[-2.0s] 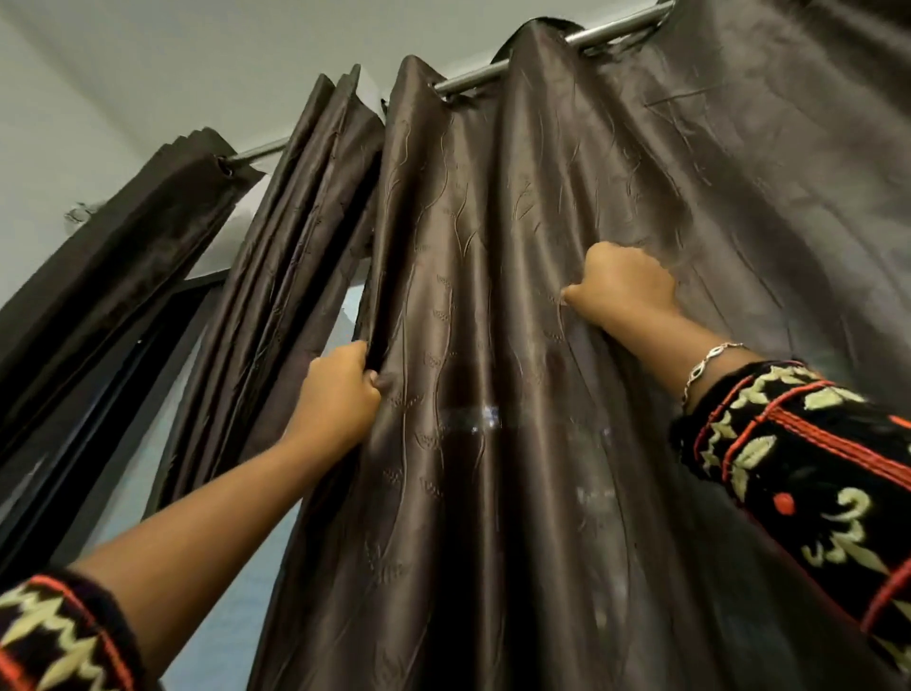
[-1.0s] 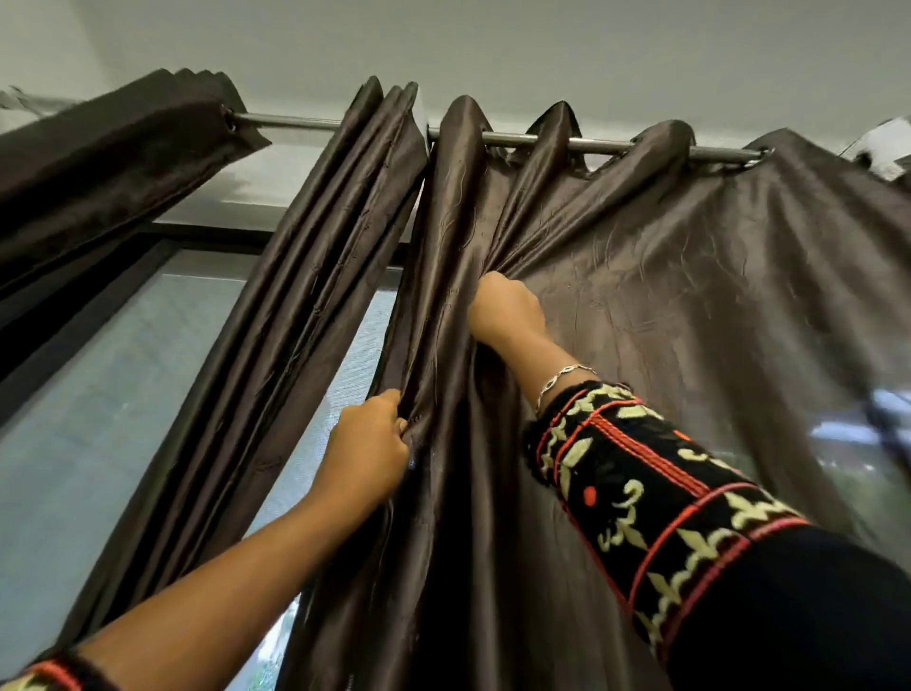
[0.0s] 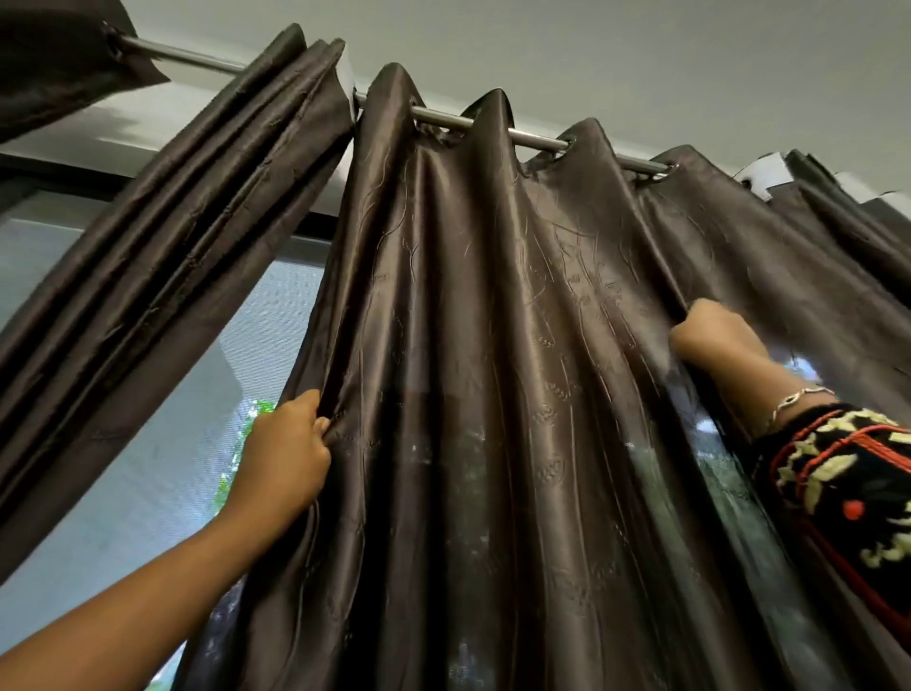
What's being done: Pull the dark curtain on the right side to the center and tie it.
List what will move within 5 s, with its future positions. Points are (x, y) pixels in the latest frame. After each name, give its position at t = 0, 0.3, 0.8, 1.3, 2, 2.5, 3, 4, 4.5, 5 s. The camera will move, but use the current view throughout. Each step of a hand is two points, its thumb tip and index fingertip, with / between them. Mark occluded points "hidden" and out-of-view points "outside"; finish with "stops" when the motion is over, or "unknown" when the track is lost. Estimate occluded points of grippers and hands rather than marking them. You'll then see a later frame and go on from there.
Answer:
dark brown curtain: (520, 399) (469, 390) (442, 394) (515, 397) (421, 379) (586, 390) (684, 422) outside outside outside
left hand: (313, 414)/(315, 429) (288, 416)/(290, 428) (272, 404)/(276, 414) (319, 405)/(316, 418) (300, 398)/(309, 396) (581, 367)/(583, 352) (655, 408)/(661, 408) outside outside outside
right hand: (679, 334)/(696, 325) (536, 313)/(537, 299) (466, 281)/(477, 286) (683, 368)/(707, 359) (464, 301)/(458, 296) (612, 352)/(612, 334) (702, 400)/(704, 387) outside outside outside

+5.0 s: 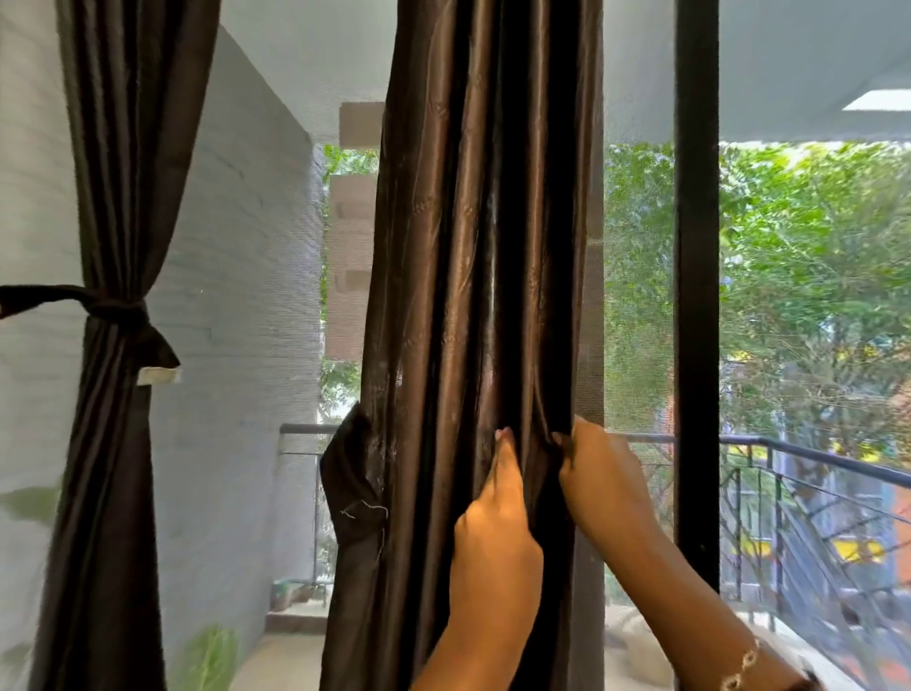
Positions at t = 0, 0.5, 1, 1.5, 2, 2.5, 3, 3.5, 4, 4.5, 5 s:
dark brown curtain: (477, 335) (489, 338) (507, 355) (502, 370) (490, 377) (505, 395) (514, 375) (512, 377) (512, 391) (525, 406) (504, 408)
dark fabric tieback strap: (349, 477) (349, 477) (349, 477) (349, 477) (349, 477) (349, 477) (349, 477) (349, 477) (463, 463) (433, 471) (390, 454)
left hand: (500, 497)/(496, 413) (541, 501)/(523, 448) (579, 585)/(573, 510) (508, 553)/(487, 450) (546, 524)/(526, 446) (532, 539)/(508, 473) (514, 549)/(481, 477) (529, 584)/(454, 515) (475, 469)/(424, 408) (521, 436)/(550, 466) (468, 439)/(488, 448)
right hand: (569, 439)/(553, 443) (534, 417)/(524, 459) (558, 431)/(572, 474) (571, 434)/(572, 467) (541, 424)/(570, 490) (546, 440)/(570, 482) (518, 442)/(530, 486) (502, 458)/(531, 498) (515, 465)/(540, 513) (518, 480)/(510, 472) (530, 481)/(546, 438)

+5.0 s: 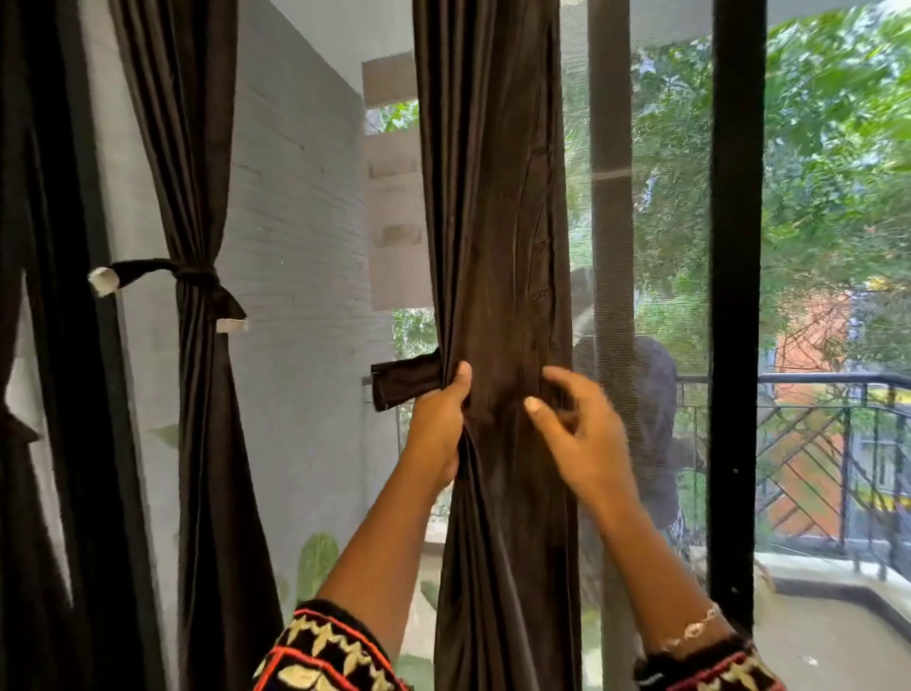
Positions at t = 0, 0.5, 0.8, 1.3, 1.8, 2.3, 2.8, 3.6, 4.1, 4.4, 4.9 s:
dark brown curtain: (501, 335) (518, 337) (522, 333) (556, 337) (557, 316) (566, 308) (590, 333) (590, 331) (568, 329) (572, 326) (565, 347)
dark fabric tieback strap: (408, 379) (408, 377) (452, 379) (581, 370) (591, 351) (554, 352) (548, 364) (558, 334) (536, 320) (531, 317) (526, 357)
left hand: (468, 363)/(488, 371) (473, 364)/(493, 377) (503, 360)/(527, 375) (547, 364)/(554, 380) (550, 364)/(555, 378) (548, 397)/(503, 336) (559, 281)/(555, 312) (537, 333)/(549, 343) (539, 352)/(525, 321) (527, 361)/(524, 354) (518, 359)/(515, 346)
right hand: (519, 395)/(542, 360) (527, 379)/(529, 362) (527, 397)/(539, 335) (557, 450)/(544, 428) (617, 350)/(599, 329) (547, 400)/(538, 316) (561, 390)/(529, 327) (578, 319)/(581, 325) (520, 296)/(551, 291) (549, 284)/(568, 284) (555, 374)/(523, 394)

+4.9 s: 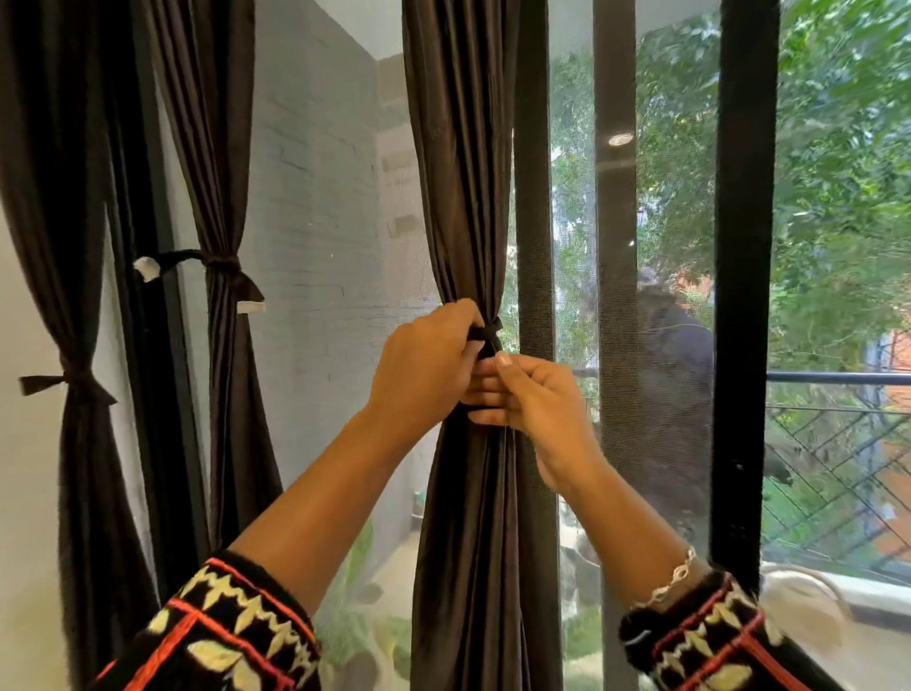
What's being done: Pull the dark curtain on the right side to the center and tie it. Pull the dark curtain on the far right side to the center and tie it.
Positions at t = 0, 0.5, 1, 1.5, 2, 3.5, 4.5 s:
dark brown curtain: (474, 321) (470, 312) (499, 317) stops
dark fabric tieback strap: (485, 336) (484, 339) (497, 332) (517, 335) (497, 340) stops
left hand: (469, 337)/(469, 325) (473, 337)/(477, 326) (464, 339)/(464, 331) (460, 342)/(460, 337) (506, 463)/(483, 416) outside outside
right hand: (500, 351)/(470, 369) (478, 349)/(476, 350) (518, 335)/(524, 340) (564, 336)/(565, 339) (548, 458)/(547, 439) outside outside

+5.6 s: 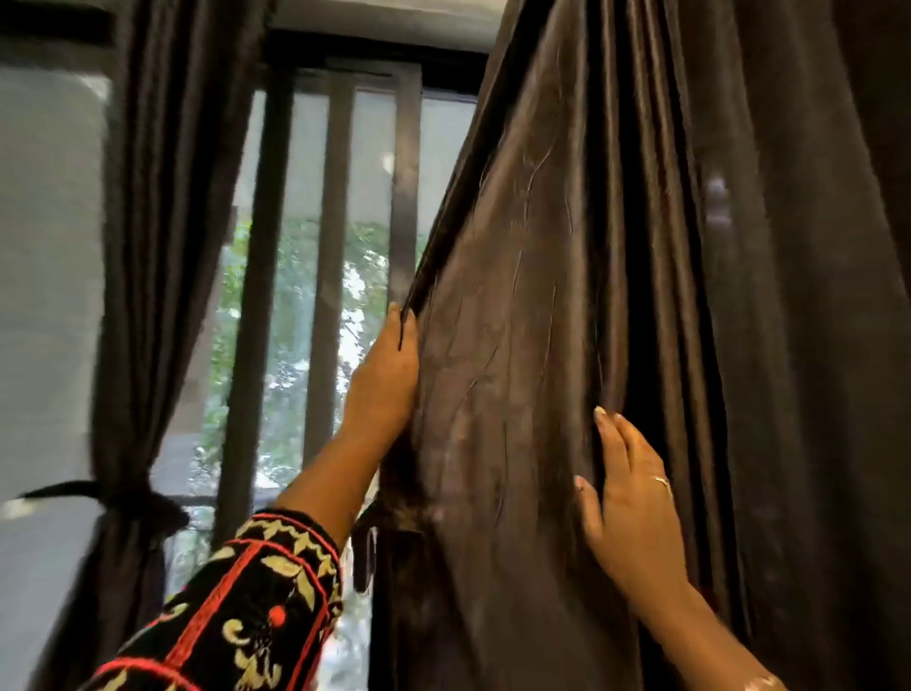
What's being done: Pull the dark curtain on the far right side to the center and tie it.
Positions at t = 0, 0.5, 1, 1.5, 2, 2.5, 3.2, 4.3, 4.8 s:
dark brown curtain: (548, 370) (324, 260) (47, 196) (239, 206) (435, 250) (435, 250) (374, 296) (385, 233) (394, 207)
left hand: (379, 352)/(388, 294) outside outside outside (197, 206)/(189, 167) (313, 255)/(294, 225) (138, 259)/(108, 213) (112, 260)/(140, 222) (101, 267)/(137, 235)
right hand: (573, 483)/(599, 413) (383, 363)/(405, 308) (102, 246)/(182, 220) (252, 274)/(272, 229) (455, 293)/(470, 257) (565, 296)/(588, 286) (336, 251)/(355, 226) (374, 225)/(392, 209) (228, 195)/(233, 180)

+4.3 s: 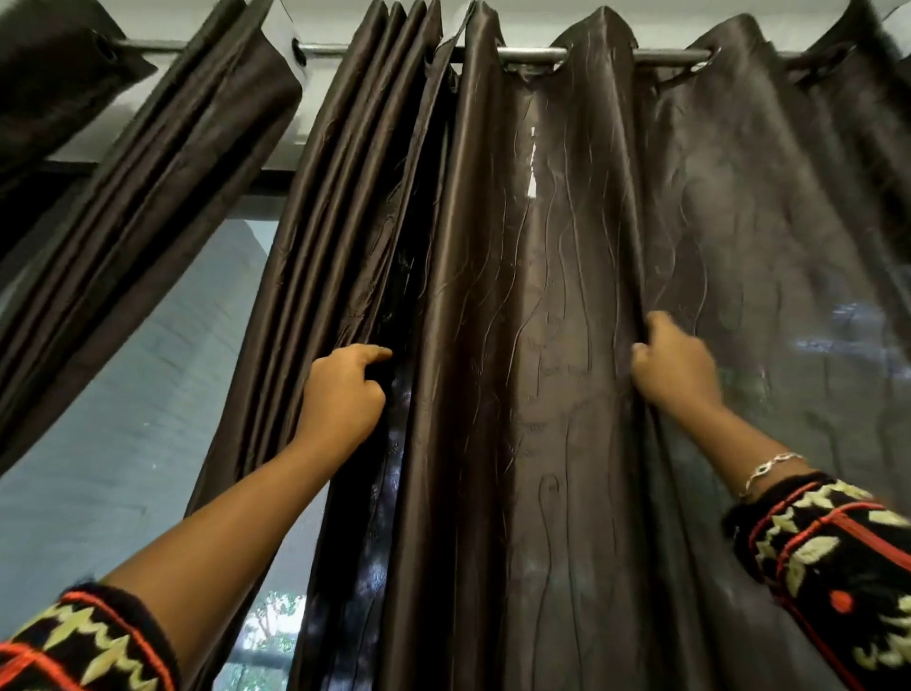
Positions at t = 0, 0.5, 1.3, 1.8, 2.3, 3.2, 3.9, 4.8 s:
dark brown curtain: (584, 356) (606, 328) (615, 358) (578, 344) (546, 345) (628, 364) (727, 398) outside
left hand: (355, 381)/(383, 338) (346, 387)/(383, 352) (370, 395)/(386, 353) (370, 413)/(392, 369) (357, 413)/(396, 366) (599, 376)/(618, 350) (747, 449)/(755, 379) outside/(608, 655)
right hand: (636, 345)/(648, 327) (476, 310)/(473, 295) (814, 344)/(869, 326) (620, 319)/(609, 284) (703, 262)/(725, 252) (794, 334)/(783, 337) (889, 381)/(872, 381) outside

